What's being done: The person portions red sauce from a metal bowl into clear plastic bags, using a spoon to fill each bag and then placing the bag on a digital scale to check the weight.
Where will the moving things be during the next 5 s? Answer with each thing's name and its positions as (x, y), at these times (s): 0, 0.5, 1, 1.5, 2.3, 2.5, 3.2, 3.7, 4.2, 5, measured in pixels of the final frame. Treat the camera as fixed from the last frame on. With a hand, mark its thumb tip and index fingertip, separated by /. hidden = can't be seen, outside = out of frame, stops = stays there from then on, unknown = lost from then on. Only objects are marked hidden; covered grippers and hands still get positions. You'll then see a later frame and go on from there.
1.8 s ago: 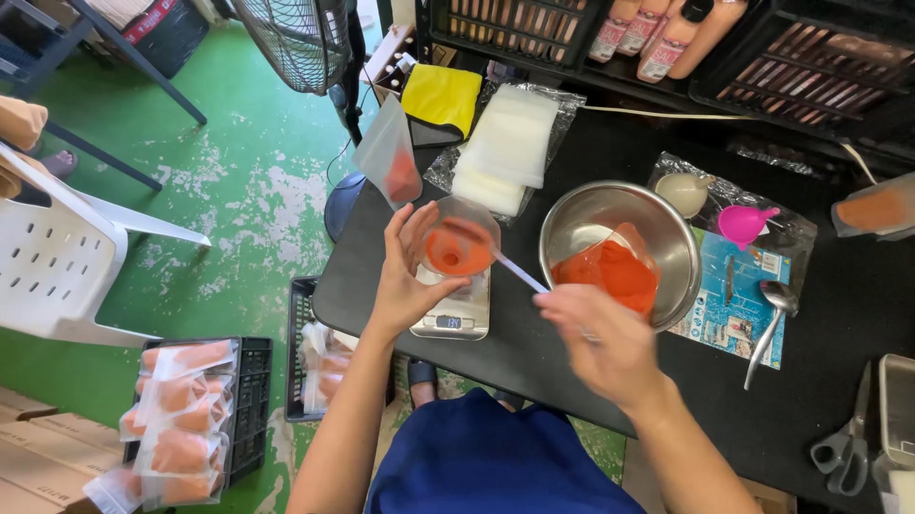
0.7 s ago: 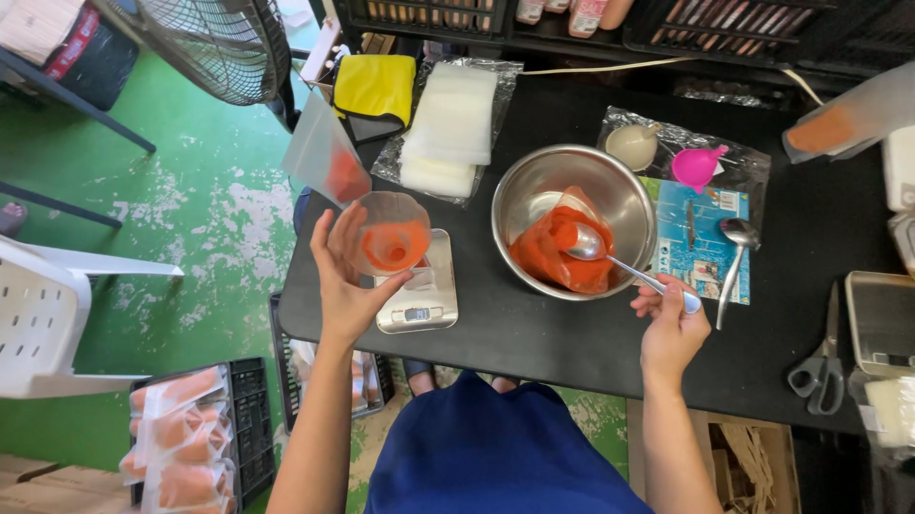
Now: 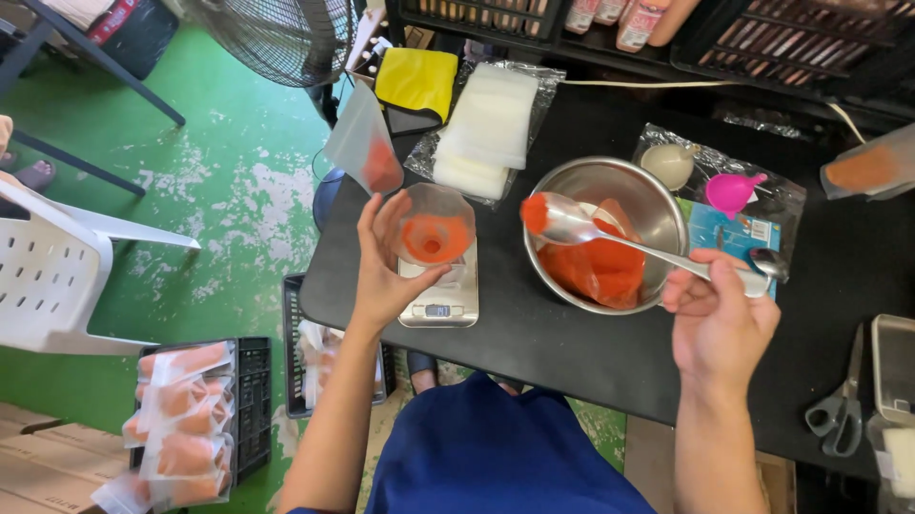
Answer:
long metal spoon: (636, 247) (471, 262) (563, 250) (651, 267) (632, 265) (632, 269) (642, 305) stops
clear plastic funnel: (433, 228) (438, 231) (434, 230) (432, 227) (426, 229) (478, 243) (591, 266) stops
clear plastic zip pouch: (440, 273) (440, 273) (440, 273) (440, 273) (440, 273) (440, 273) (440, 273) (432, 278) (416, 293) (397, 321)
left hand: (445, 268)/(383, 195) (454, 274)/(382, 191) (452, 272)/(382, 191) (447, 269)/(382, 192) (446, 270)/(363, 194) (499, 293)/(410, 193) (542, 325)/(502, 290) (417, 248)/(418, 240) (421, 268)/(425, 270) (360, 290)/(379, 305)
right hand: (716, 261)/(696, 257) (499, 305)/(488, 292) (617, 289)/(591, 287) (692, 280)/(678, 275) (658, 277)/(648, 271) (662, 289)/(650, 280) (637, 284)/(650, 260) (415, 245)/(426, 243) (402, 261)/(410, 263) (447, 306)/(460, 309)

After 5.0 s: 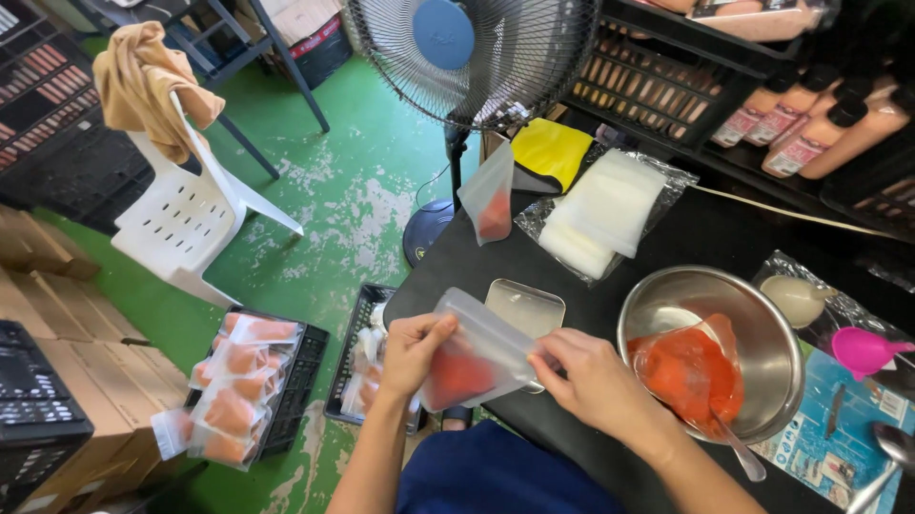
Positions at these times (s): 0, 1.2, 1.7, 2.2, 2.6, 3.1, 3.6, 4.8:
clear plastic zip pouch: (473, 357) (456, 235) stops
clear plastic zip pouch: hidden (606, 206) (614, 199) (601, 255) (592, 301) (540, 283) (539, 289) (559, 327)
left hand: (454, 319)/(465, 337) (586, 242)/(588, 234) (597, 215)/(601, 216) (598, 323)/(593, 310) (564, 318)/(566, 319) (553, 322)/(561, 316) (537, 316)/(537, 316) (471, 302)/(482, 301)
right hand: (531, 360)/(541, 367) (641, 454)/(651, 494) (629, 409)/(620, 414) (602, 302)/(594, 300) (565, 308)/(561, 315) (556, 311)/(544, 315) (541, 316)/(548, 324) (613, 364)/(616, 307)

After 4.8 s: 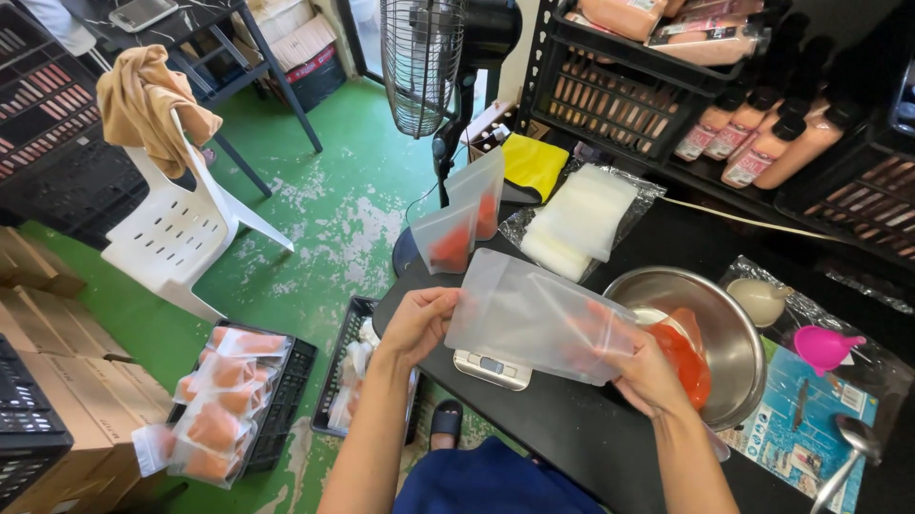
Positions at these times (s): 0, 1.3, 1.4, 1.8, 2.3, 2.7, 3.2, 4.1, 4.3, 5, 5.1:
long metal spoon: (713, 441) (713, 441) (713, 441) (713, 441) (713, 441) (703, 434) (691, 425) (689, 409) (701, 408) (726, 424) (730, 422)
clear plastic funnel: (662, 357) (662, 357) (662, 357) (662, 357) (662, 357) (678, 345) (583, 323) (588, 329) (588, 330) (586, 344) (589, 346)
clear plastic zip pouch: (539, 317) (540, 326) (537, 330) (489, 368) (525, 342) (571, 338) (555, 350) (559, 359) (558, 357) (545, 349) (549, 350)
left hand: (457, 295)/(467, 294) (478, 296)/(482, 302) (465, 295)/(473, 302) (514, 437)/(548, 348) (522, 348)/(539, 325) (580, 381)/(575, 294) (576, 373)/(566, 294) (581, 380)/(570, 301) (581, 381)/(570, 300) (552, 376)/(557, 307) (553, 377)/(562, 308)
right hand: (589, 349)/(590, 297) (575, 354)/(581, 317) (580, 362)/(585, 323) (527, 390)/(524, 377) (615, 392)/(618, 386) (686, 400)/(687, 390) (691, 449)/(705, 428) (739, 442)/(717, 421) (764, 455)/(744, 433) (806, 471)/(781, 448) (813, 468)/(788, 448)

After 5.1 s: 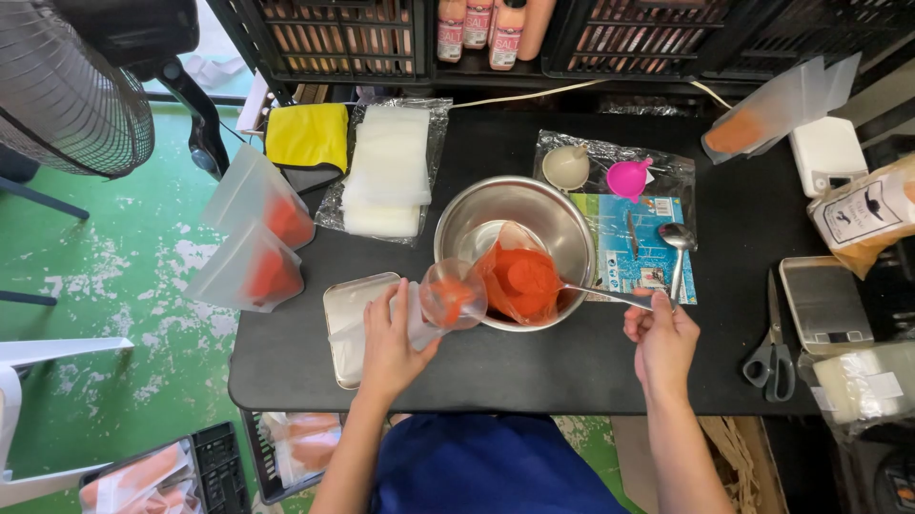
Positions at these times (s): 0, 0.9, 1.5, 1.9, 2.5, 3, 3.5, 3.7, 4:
long metal spoon: (590, 291) (537, 344) (504, 350) (587, 288) (549, 290) (574, 291) (601, 282) (564, 288) (540, 333)
clear plastic funnel: (452, 294) (456, 308) (462, 304) (442, 288) (438, 289) (436, 285) (469, 285) (494, 285) (468, 304)
clear plastic zip pouch: (416, 323) (428, 341) (433, 342) (429, 332) (415, 330) (406, 324) (391, 332) (426, 321) (442, 344)
left hand: (436, 341)/(404, 278) (477, 338)/(402, 293) (472, 339)/(407, 295) (458, 326)/(412, 284) (439, 335)/(393, 280) (429, 334)/(390, 278) (445, 330)/(423, 271) (468, 330)/(443, 267) (481, 338)/(428, 285)
right hand: (658, 297)/(635, 290) (599, 405)/(587, 374) (559, 414)/(547, 387) (637, 325)/(624, 308) (593, 295)/(574, 292) (637, 300)/(614, 293) (676, 282)/(650, 274) (637, 282)/(606, 280) (593, 379)/(575, 351)

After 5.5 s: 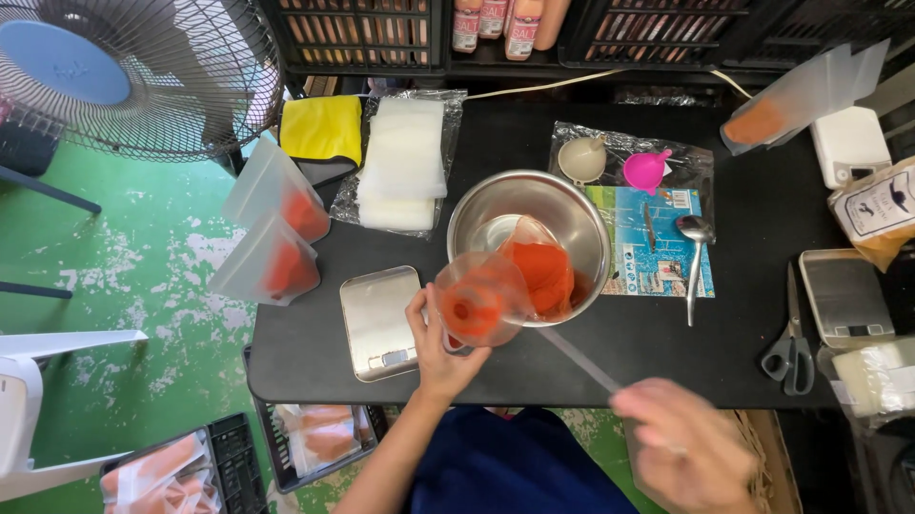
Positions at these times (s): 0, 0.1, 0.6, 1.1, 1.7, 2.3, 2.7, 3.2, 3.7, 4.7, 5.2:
long metal spoon: (572, 353) (626, 309) (555, 291) (578, 291) (608, 268) (482, 262) (444, 277) (437, 272) (437, 275) (398, 318) (561, 280)
clear plastic funnel: (479, 300) (466, 294) (453, 294) (436, 278) (475, 271) (410, 260) (368, 289) (355, 282) (358, 287) (354, 289) (349, 290)
clear plastic zip pouch: (453, 340) (443, 339) (431, 341) (408, 323) (415, 316) (406, 298) (389, 320) (376, 312) (381, 319) stops
left hand: (485, 337)/(429, 289) (475, 334)/(431, 285) (466, 329)/(422, 283) (436, 320)/(389, 269) (455, 319)/(426, 262) (421, 300)/(354, 263) (413, 331)/(298, 293) (380, 324)/(260, 262) (385, 326)/(265, 262) (379, 329)/(260, 268) (379, 332)/(253, 273)
right hand: (650, 435)/(636, 418) (726, 371)/(692, 349) (576, 298)/(563, 292) (642, 302)/(620, 295) (696, 269)/(668, 260) (565, 256)/(536, 249) (521, 266)/(495, 261) (515, 261)/(490, 255) (513, 264)/(489, 258) (453, 355)/(432, 346) (595, 282)/(590, 283)

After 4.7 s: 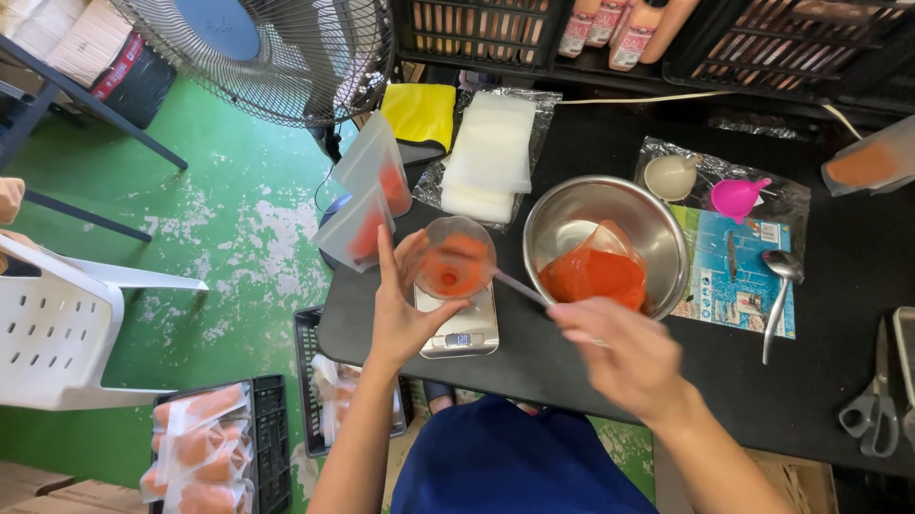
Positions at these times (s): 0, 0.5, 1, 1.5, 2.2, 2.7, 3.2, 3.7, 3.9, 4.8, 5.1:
long metal spoon: (518, 286) (644, 289) (657, 297) (704, 307) (548, 252) (545, 246) (543, 245) (541, 246) (556, 241) (648, 310) (640, 318)
clear plastic funnel: (455, 260) (453, 259) (453, 261) (457, 258) (460, 259) (455, 256) (454, 255) (454, 256) (453, 255) (570, 288) (584, 281)
left hand: (469, 303)/(376, 225) (468, 306)/(371, 229) (468, 308)/(366, 235) (469, 300)/(373, 234) (476, 304)/(374, 226) (469, 299)/(368, 224) (471, 299)/(366, 223) (469, 300)/(366, 224) (469, 300)/(365, 225) (579, 322)/(530, 256) (564, 352)/(518, 302)
right hand: (568, 329)/(547, 317) (681, 296)/(674, 297) (715, 313)/(692, 304) (792, 326)/(763, 322) (631, 247)/(598, 246) (619, 238)/(585, 240) (617, 236)/(585, 240) (614, 235)/(583, 239) (651, 231)/(616, 227) (693, 330)/(678, 319) (659, 310)/(672, 293)

